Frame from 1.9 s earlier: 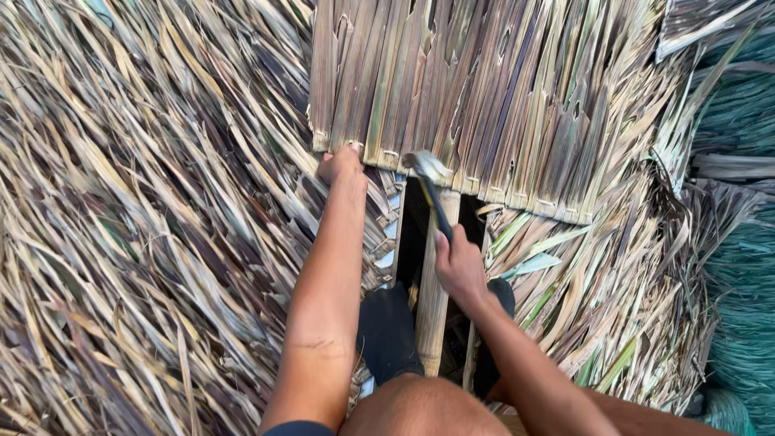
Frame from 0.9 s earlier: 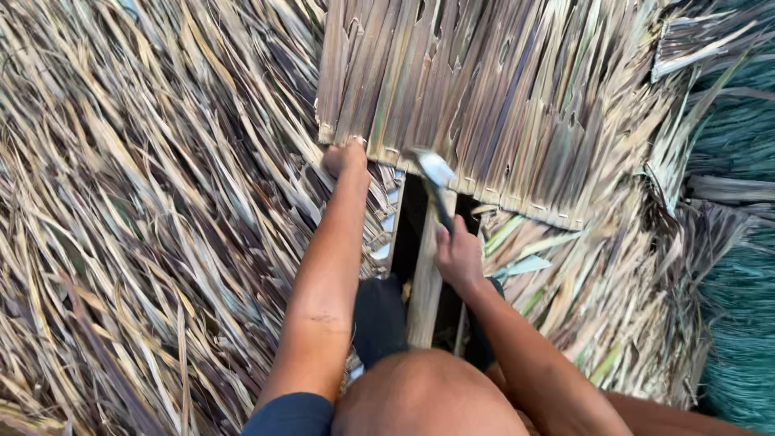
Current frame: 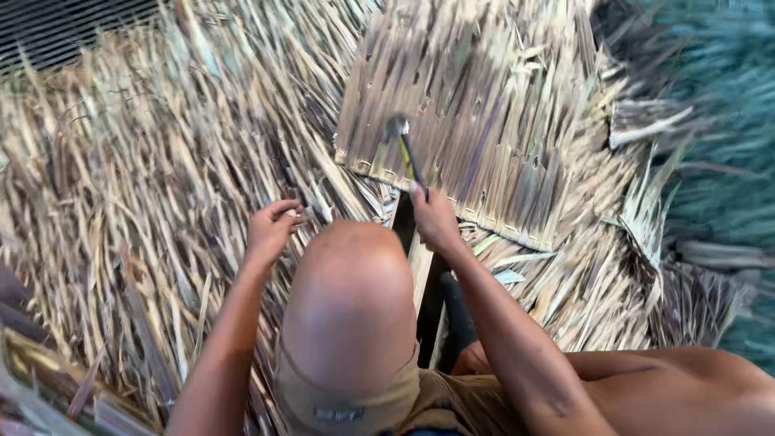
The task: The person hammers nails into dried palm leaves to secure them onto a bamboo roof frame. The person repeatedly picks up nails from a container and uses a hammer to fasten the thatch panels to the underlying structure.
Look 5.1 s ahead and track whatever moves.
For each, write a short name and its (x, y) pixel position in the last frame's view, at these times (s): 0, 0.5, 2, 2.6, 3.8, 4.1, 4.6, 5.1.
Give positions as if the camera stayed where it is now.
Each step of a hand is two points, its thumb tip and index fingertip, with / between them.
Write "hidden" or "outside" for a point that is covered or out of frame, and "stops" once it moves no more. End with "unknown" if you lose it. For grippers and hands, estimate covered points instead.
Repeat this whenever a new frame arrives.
claw hammer with yellow and black handle: (411, 163) (151, 296) outside outside (563, 232) (536, 243) (491, 262) (493, 256)
palm thatch panel with green streaks: hidden hidden outside outside (422, 148) (433, 153) (445, 163) (450, 164)
left hand: (293, 211)/(298, 201) outside outside outside (481, 247)/(490, 243) (411, 216)/(407, 211) (425, 220)/(420, 218) (461, 223)/(462, 219)
right hand: (415, 184)/(420, 207) (261, 361)/(275, 339) outside outside (530, 243)/(540, 243) (508, 247)/(512, 249) (490, 282)/(494, 289) (491, 272)/(496, 280)

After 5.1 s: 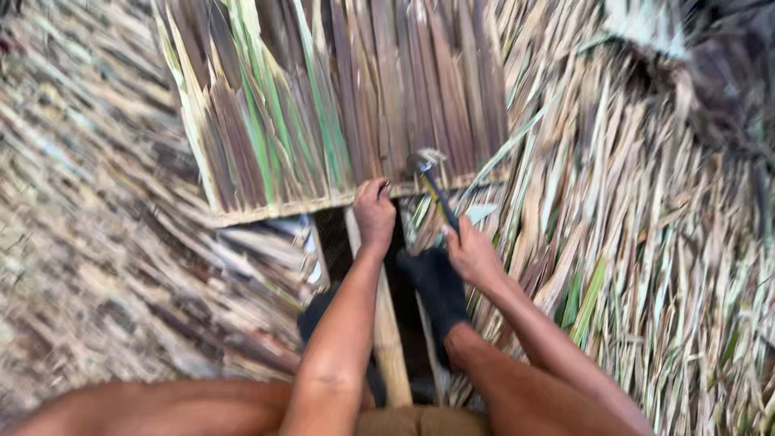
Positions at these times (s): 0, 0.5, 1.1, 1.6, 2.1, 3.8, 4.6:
claw hammer with yellow and black handle: (441, 200) (443, 213) (440, 221) (442, 210) (440, 201) outside outside
palm thatch panel with green streaks: (339, 115) (340, 122) (345, 133) (342, 125) (343, 120) (301, 221) (301, 221)
left hand: (387, 182)/(386, 176) (396, 199)/(399, 192) (399, 198)/(402, 196) (396, 195)/(402, 191) (375, 216)/(382, 193) outside outside
right hand: (445, 223)/(458, 224) (451, 242)/(465, 244) (447, 242)/(459, 247) (449, 239)/(461, 244) (457, 237)/(470, 247) outside outside

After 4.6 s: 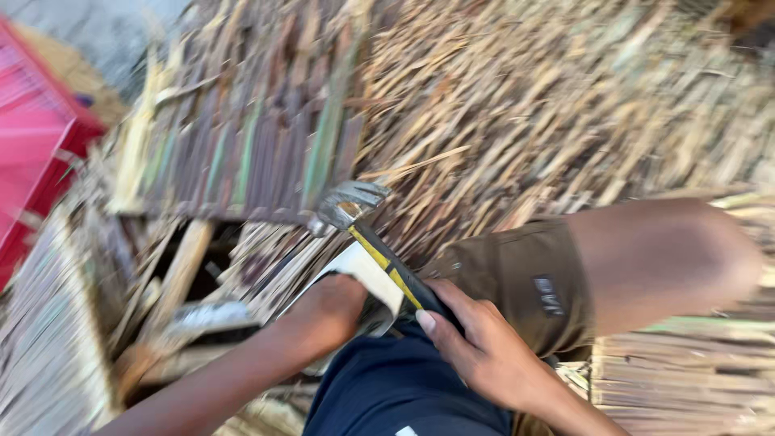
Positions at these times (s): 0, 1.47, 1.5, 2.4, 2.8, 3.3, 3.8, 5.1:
claw hammer with yellow and black handle: (387, 260) (613, 316) (611, 312) (602, 315) (598, 318) (596, 317) (668, 336) (577, 272)
palm thatch panel with green streaks: (690, 357) (693, 318) (692, 316) (692, 319) (672, 330) (672, 331) (673, 330) (685, 339)
left hand: (354, 306)/(358, 304) (593, 281)/(595, 287) (593, 279)/(596, 287) (601, 259)/(614, 262) (588, 244)/(584, 238) (583, 242)/(573, 238) (595, 247)/(583, 247) (471, 239)/(469, 182)
right hand: (426, 322)/(418, 308) (598, 322)/(585, 331) (597, 320)/(585, 329) (589, 323)/(569, 328) (580, 326)/(561, 335) (578, 328)/(563, 340) (635, 331)/(613, 334) (549, 277)/(560, 286)

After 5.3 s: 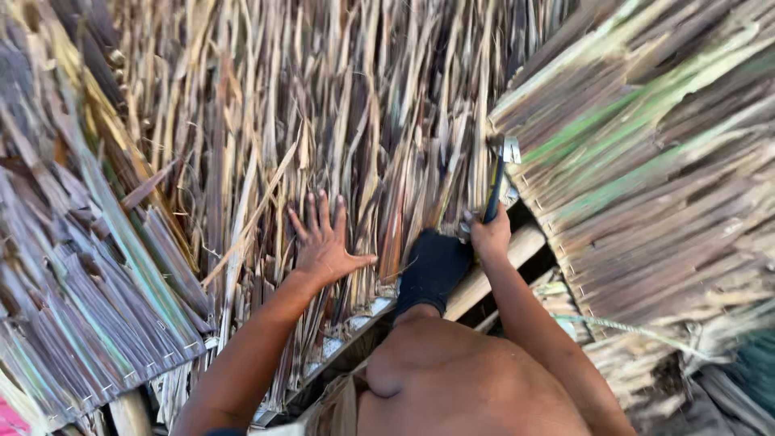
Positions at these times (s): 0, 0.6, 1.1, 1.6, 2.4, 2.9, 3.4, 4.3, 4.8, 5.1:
claw hammer with yellow and black handle: (495, 188) (501, 175) (505, 185) (497, 266) (471, 286) (467, 287) (470, 290) (469, 285) (469, 286) (413, 340)
left hand: (375, 260)/(337, 196) (372, 252)/(339, 196) (373, 260)/(338, 195) (359, 325)/(381, 295) (365, 325)/(386, 294) (362, 324)/(383, 295) (365, 327)/(388, 297) (362, 321)/(385, 293) (355, 340)/(385, 295) (354, 343)/(384, 297)
right hand: (469, 214)/(483, 205) (467, 209)/(485, 201) (471, 204)/(491, 200) (468, 281)/(488, 282) (432, 303)/(459, 304) (429, 305)/(453, 307) (434, 304)/(460, 306) (431, 297)/(458, 301) (434, 299)/(459, 302) (376, 353)/(399, 358)

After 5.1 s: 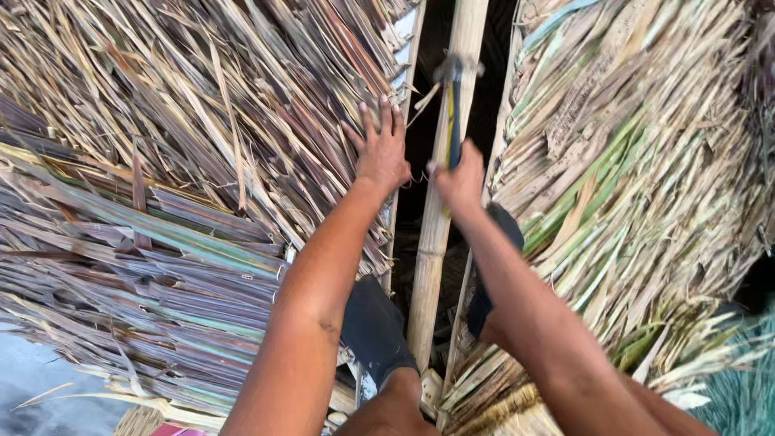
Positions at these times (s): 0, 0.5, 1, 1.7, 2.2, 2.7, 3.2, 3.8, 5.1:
claw hammer with yellow and black handle: (453, 127) (436, 175) (433, 177) (555, 166) (540, 319) (505, 362) (511, 415) (559, 365) outside
left hand: (407, 174)/(394, 110) (408, 213)/(376, 151) (405, 212)/(375, 153) (402, 215)/(380, 157) (405, 212)/(382, 158) (402, 214)/(379, 154) (400, 212)/(377, 155) (409, 216)/(384, 154) outside
right hand: (433, 168)/(454, 154) (427, 214)/(441, 202) (425, 214)/(442, 201) (554, 219)/(577, 211) (523, 347)/(537, 352) (503, 396)/(511, 373) outside/(526, 418) (560, 399)/(570, 381) outside

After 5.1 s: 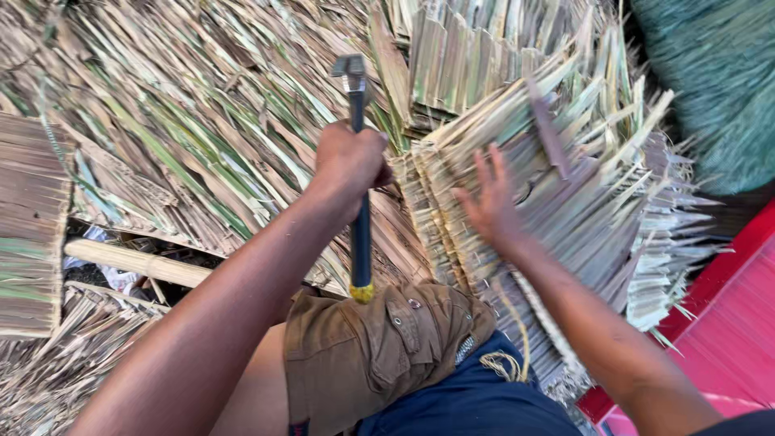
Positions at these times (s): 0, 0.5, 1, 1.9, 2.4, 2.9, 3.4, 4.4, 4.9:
claw hammer with yellow and black handle: (358, 170) (374, 191) (352, 187) (442, 208) (460, 192) (433, 195) (474, 220) (453, 191) (415, 155)
stack of palm thatch panels: (527, 200) (547, 220) (575, 226) (568, 232) (574, 225) (637, 230) (560, 223) (572, 230) (549, 225)
left hand: (379, 131)/(376, 142) (397, 158)/(392, 164) (374, 151)/(370, 154) (465, 183)/(457, 187) (475, 169)/(478, 174) (451, 149)/(446, 158) (490, 193)/(487, 193) (477, 169)/(474, 158) (438, 116)/(427, 124)
right hand: (451, 190)/(478, 144) (440, 231)/(469, 174) (440, 216)/(440, 166) (490, 274)/(503, 225) (499, 266)/(512, 217) (606, 238)/(658, 174) (519, 257)/(568, 193) (499, 239)/(504, 199) (444, 175)/(418, 180)

